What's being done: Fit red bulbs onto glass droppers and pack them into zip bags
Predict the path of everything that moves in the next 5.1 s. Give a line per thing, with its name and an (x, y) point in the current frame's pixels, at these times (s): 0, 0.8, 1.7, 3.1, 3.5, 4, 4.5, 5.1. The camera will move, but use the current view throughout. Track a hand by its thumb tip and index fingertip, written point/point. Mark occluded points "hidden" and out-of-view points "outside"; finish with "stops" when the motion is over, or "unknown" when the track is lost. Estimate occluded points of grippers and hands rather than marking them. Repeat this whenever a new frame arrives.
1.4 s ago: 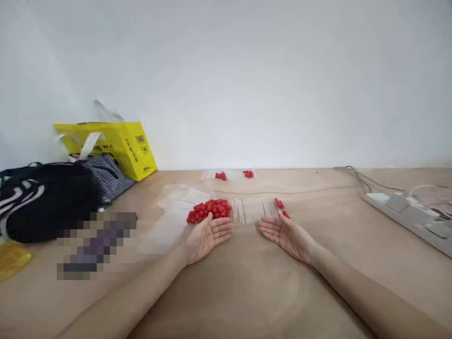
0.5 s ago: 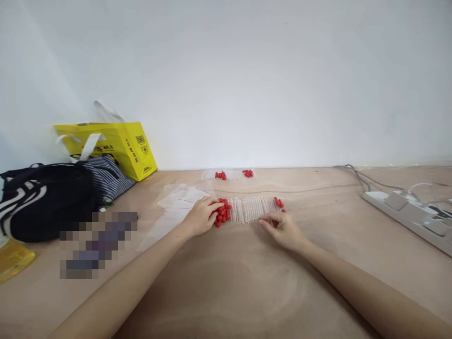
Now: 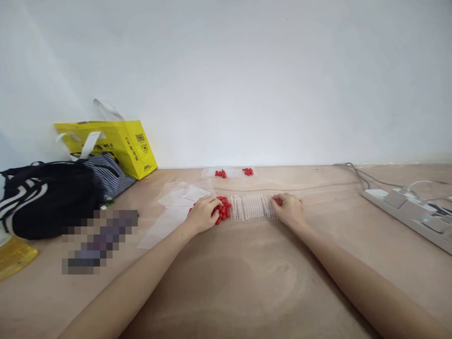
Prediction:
red rubber bulb: hidden (237, 214) (239, 219) (243, 223) (243, 223) (244, 228) (243, 227) (241, 221)
clear glass dropper tube: hidden (266, 207) (265, 199) (253, 223) (253, 226) (253, 229) (252, 228) (252, 222)
left hand: (216, 211)/(222, 210) (235, 221)/(241, 218) (237, 221)/(242, 220) (244, 227)/(245, 224) (244, 226)/(246, 226) (245, 228)/(247, 233) (246, 228)/(247, 232) (243, 223)/(244, 225)
right hand: (275, 200)/(273, 202) (263, 204)/(266, 207) (268, 202)/(269, 209) (261, 226)/(255, 226) (259, 229)/(252, 227) (259, 229)/(256, 234) (256, 229)/(253, 234) (260, 224)/(256, 226)

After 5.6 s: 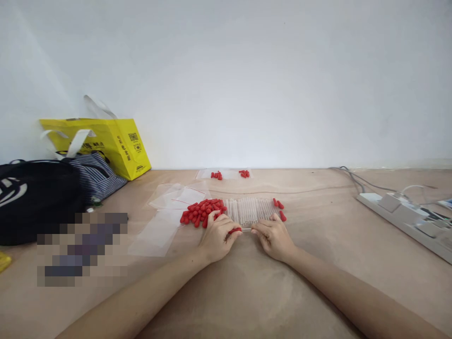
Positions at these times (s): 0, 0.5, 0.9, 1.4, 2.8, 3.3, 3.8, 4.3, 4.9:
red rubber bulb: (237, 230) (237, 229) (234, 227) (286, 197) (286, 203) stops
red rubber bulb: (275, 202) (275, 202) (275, 202) (275, 202) (275, 202) (276, 202) (276, 202) (277, 202) (237, 218)
clear glass dropper tube: (248, 230) (248, 229) (247, 226) (293, 206) hidden hidden hidden hidden (287, 214)
clear glass dropper tube: hidden hidden hidden hidden hidden (255, 207) (263, 195) (276, 196) (248, 214)
left hand: (240, 231)/(240, 234) (241, 231)/(241, 234) (238, 225)/(239, 228) (234, 225)/(237, 220) (231, 224)/(226, 223) (230, 223)/(226, 223) (229, 224)/(226, 224) (230, 223)/(227, 224) (233, 220)/(237, 219)
right hand: (255, 229)/(252, 234) (253, 230)/(250, 234) (254, 231)/(245, 229) (296, 206)/(292, 202) (259, 219)/(264, 221) (253, 205)/(258, 211) (263, 198)/(263, 206) (275, 199)/(278, 202) (242, 219)/(246, 222)

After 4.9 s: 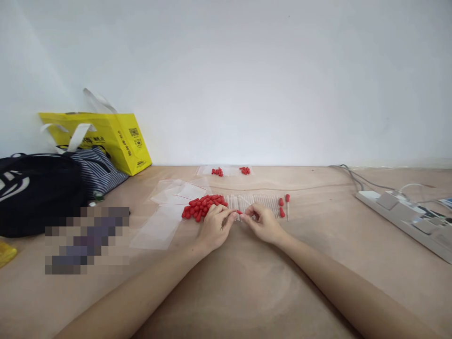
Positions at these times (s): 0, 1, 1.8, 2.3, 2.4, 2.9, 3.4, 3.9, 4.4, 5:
red rubber bulb: (238, 213) (233, 216) (238, 223) (238, 226) (238, 226) (237, 225) (236, 225) (238, 227) (238, 226) (294, 197)
clear glass dropper tube: (249, 210) (245, 218) (246, 223) (247, 226) (247, 226) (247, 225) (247, 225) (248, 227) (248, 226) (296, 206)
left hand: (234, 215)/(237, 215) (236, 218)/(237, 216) (237, 222)/(239, 225) (239, 226)/(240, 228) (239, 226)/(241, 228) (239, 227)/(241, 222) (238, 225)/(241, 228) (239, 227)/(241, 230) (240, 228)/(239, 226) (235, 225)/(237, 218)
right hand: (243, 214)/(246, 217) (255, 224)/(246, 220) (259, 227)/(249, 225) (259, 228)/(248, 228) (258, 228)/(248, 229) (256, 224)/(252, 225) (255, 226)/(250, 227) (252, 227)/(249, 230) (254, 224)/(252, 225) (296, 203)/(294, 201)

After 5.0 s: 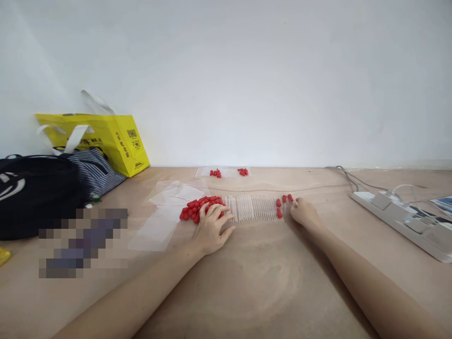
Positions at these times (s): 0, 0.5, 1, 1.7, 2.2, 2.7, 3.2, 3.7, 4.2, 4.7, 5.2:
red rubber bulb: (290, 198) (282, 195) stops
red rubber bulb: (278, 202) (278, 202) (279, 201) (260, 204) (242, 231) (244, 232) (238, 224) (236, 220) (236, 222) (237, 224) (237, 226)
clear glass dropper tube: hidden hidden hidden hidden hidden (251, 204) (254, 196) (250, 222) (247, 224) stops
left hand: (232, 227)/(235, 219) (232, 227)/(234, 222) (232, 227)/(233, 223) (233, 228)/(235, 222) (241, 235)/(240, 231) (244, 234)/(244, 233) (237, 227)/(241, 224) (235, 223)/(239, 223) (238, 224)/(239, 225) (239, 225)/(240, 227) (238, 226)/(240, 229)
right hand: (293, 203)/(292, 202) (285, 203)/(282, 203) (278, 204)/(275, 199) (259, 211)/(261, 203) (244, 220)/(250, 223) (248, 204)/(254, 211) (255, 202)/(256, 207) (259, 225)/(253, 224) (256, 228)/(250, 227) stops

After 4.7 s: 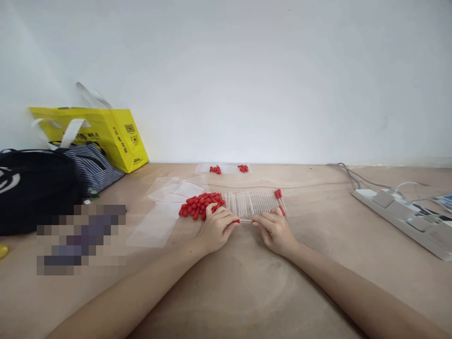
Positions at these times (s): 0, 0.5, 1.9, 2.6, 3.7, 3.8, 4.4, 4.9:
red rubber bulb: (237, 221) (236, 223) (236, 225) (232, 226) (284, 192) (283, 193) (288, 193) (288, 193)
red rubber bulb: (282, 211) (282, 211) (282, 211) (282, 211) (282, 211) (282, 211) (276, 211) (264, 213)
clear glass dropper tube: (247, 221) (246, 224) (246, 225) (245, 227) (290, 202) (288, 202) hidden hidden
left hand: (238, 222)/(240, 224) (238, 223)/(239, 226) (241, 227)/(240, 228) (238, 229)/(238, 229) (232, 224)/(234, 207) (232, 224)/(235, 209) (233, 226)/(237, 216) (237, 226)/(239, 218)
right hand: (257, 224)/(251, 224) (257, 226)/(251, 227) (250, 226)/(245, 229) (252, 228)/(250, 234) (292, 203)/(289, 204) (288, 203)/(287, 204) (280, 213)/(278, 206) (267, 217)/(269, 218)

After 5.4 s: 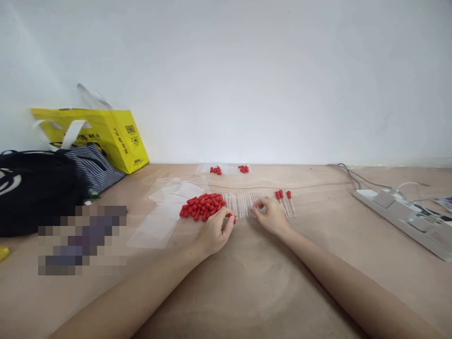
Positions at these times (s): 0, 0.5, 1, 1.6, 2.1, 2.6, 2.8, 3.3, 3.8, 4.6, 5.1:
red rubber bulb: (232, 218) (235, 219) (235, 221) (238, 221) (240, 222) (238, 220) (238, 220) (239, 224) (240, 229) stops
clear glass dropper tube: hidden (250, 204) (249, 202) (250, 221) (250, 227) (249, 223) (248, 222) (248, 225) (248, 229) stops
left hand: (232, 217)/(236, 219) (236, 222)/(240, 219) (238, 224)/(240, 222) (239, 224)/(242, 223) (241, 223)/(242, 224) (238, 222)/(241, 221) (238, 222)/(241, 221) (240, 224)/(241, 225) (241, 229)/(242, 232) stops
right hand: (252, 208)/(253, 210) (250, 200)/(254, 204) (250, 200)/(254, 205) (265, 225)/(253, 221) (254, 231)/(248, 230) (257, 228)/(250, 226) (258, 227)/(250, 225) (258, 228)/(250, 229) (259, 230)/(250, 232) (255, 230)/(249, 230) (256, 230)/(250, 232)

